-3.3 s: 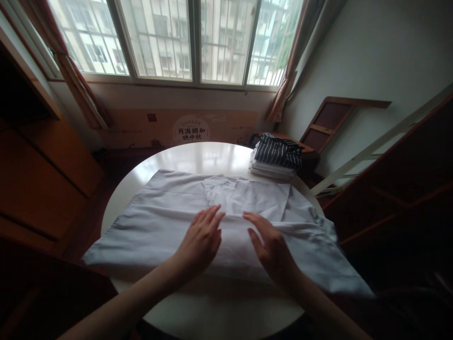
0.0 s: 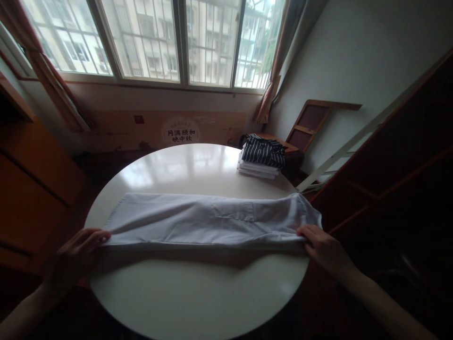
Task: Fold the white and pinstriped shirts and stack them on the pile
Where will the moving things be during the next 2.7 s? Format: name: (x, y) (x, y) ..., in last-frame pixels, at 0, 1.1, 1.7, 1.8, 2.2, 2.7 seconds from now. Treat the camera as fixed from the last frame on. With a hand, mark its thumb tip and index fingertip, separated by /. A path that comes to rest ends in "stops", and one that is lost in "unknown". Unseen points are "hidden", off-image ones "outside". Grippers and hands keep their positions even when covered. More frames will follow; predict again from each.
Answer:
left hand: (100, 244)/(108, 241) (200, 213)/(199, 199) (141, 209)/(138, 198) (140, 208)/(138, 198) (139, 196)/(140, 194) (133, 195)/(133, 195)
right hand: (310, 241)/(300, 238) (214, 220)/(214, 204) (281, 205)/(279, 200) (287, 199)/(283, 198) (286, 202)/(286, 201) (289, 194)/(291, 198)

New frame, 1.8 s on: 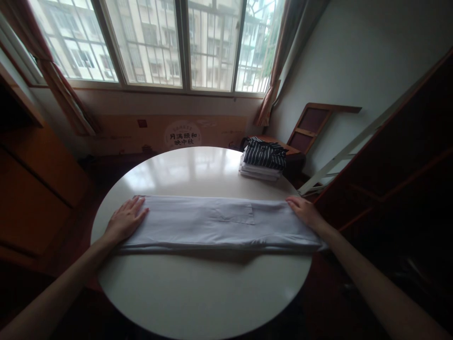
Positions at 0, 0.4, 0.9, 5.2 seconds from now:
white collared shirt: (214, 224) (214, 224) (213, 224) (243, 221)
left hand: (146, 209)/(143, 200) (145, 198)/(145, 196) (138, 196)/(139, 197) (219, 210)/(224, 212)
right hand: (289, 201)/(285, 199) (289, 204)/(288, 203) (291, 196)/(293, 200) (236, 209)/(234, 208)

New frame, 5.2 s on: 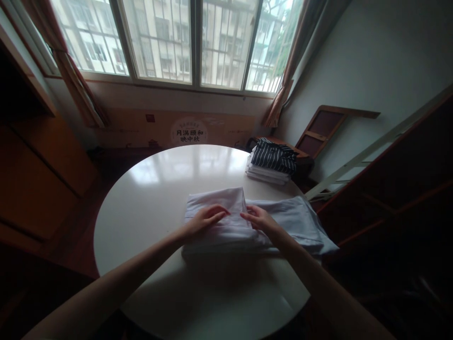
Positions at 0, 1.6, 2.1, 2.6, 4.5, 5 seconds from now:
white collared shirt: (249, 225) (255, 225) (265, 231) (227, 231) (248, 214) (216, 218)
right hand: (242, 211)/(239, 210) (302, 221)/(311, 219) unknown

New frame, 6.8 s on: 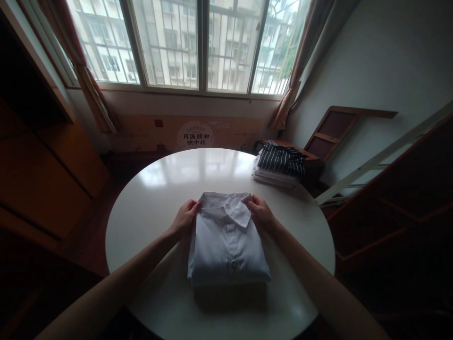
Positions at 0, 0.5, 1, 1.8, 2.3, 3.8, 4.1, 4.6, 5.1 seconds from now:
left hand: (202, 204)/(200, 210) (200, 196)/(204, 203) (206, 202)/(205, 204) (206, 203)/(208, 204) (207, 208)/(209, 206) (202, 202)/(206, 206) (201, 203)/(207, 203) (204, 200)/(202, 189) (206, 203)/(208, 203)

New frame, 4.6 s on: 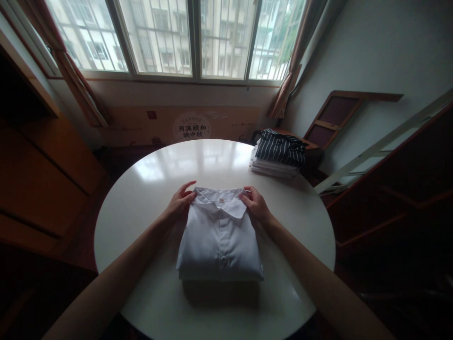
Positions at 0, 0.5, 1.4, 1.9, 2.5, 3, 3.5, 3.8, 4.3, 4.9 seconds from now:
white collared shirt: (220, 235) (220, 236) (221, 236) (221, 237) (222, 237) (208, 214) (208, 207) (210, 202) (213, 201) (217, 197)
left hand: (198, 194)/(196, 182) (200, 197)/(203, 196) (205, 221)/(207, 194) (206, 214)/(207, 196) (204, 206)/(199, 190) (189, 192)/(182, 185) (182, 187)/(177, 183) (196, 195)/(192, 182) (193, 210)/(194, 197) (199, 205)/(189, 209)
right hand: (240, 195)/(239, 191) (241, 196)/(237, 190) (241, 196)/(237, 190) (241, 196)/(237, 190) (241, 196)/(243, 191) (239, 198)/(239, 193) (238, 201)/(235, 196) (237, 200)/(240, 208) (237, 203)/(242, 209) (238, 198)/(245, 206)

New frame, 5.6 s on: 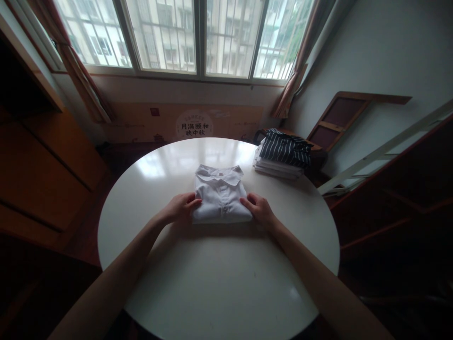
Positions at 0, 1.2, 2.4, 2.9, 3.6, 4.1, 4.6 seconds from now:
left hand: (202, 201)/(197, 208) (202, 200)/(198, 206) (200, 195)/(193, 200) (199, 203)/(190, 207) (193, 211)/(190, 214) stops
right hand: (241, 199)/(249, 206) (242, 199)/(250, 205) (244, 196)/(246, 201) (244, 208)/(243, 213) (247, 214)/(244, 214) (247, 213)/(242, 212) (246, 209)/(246, 209)

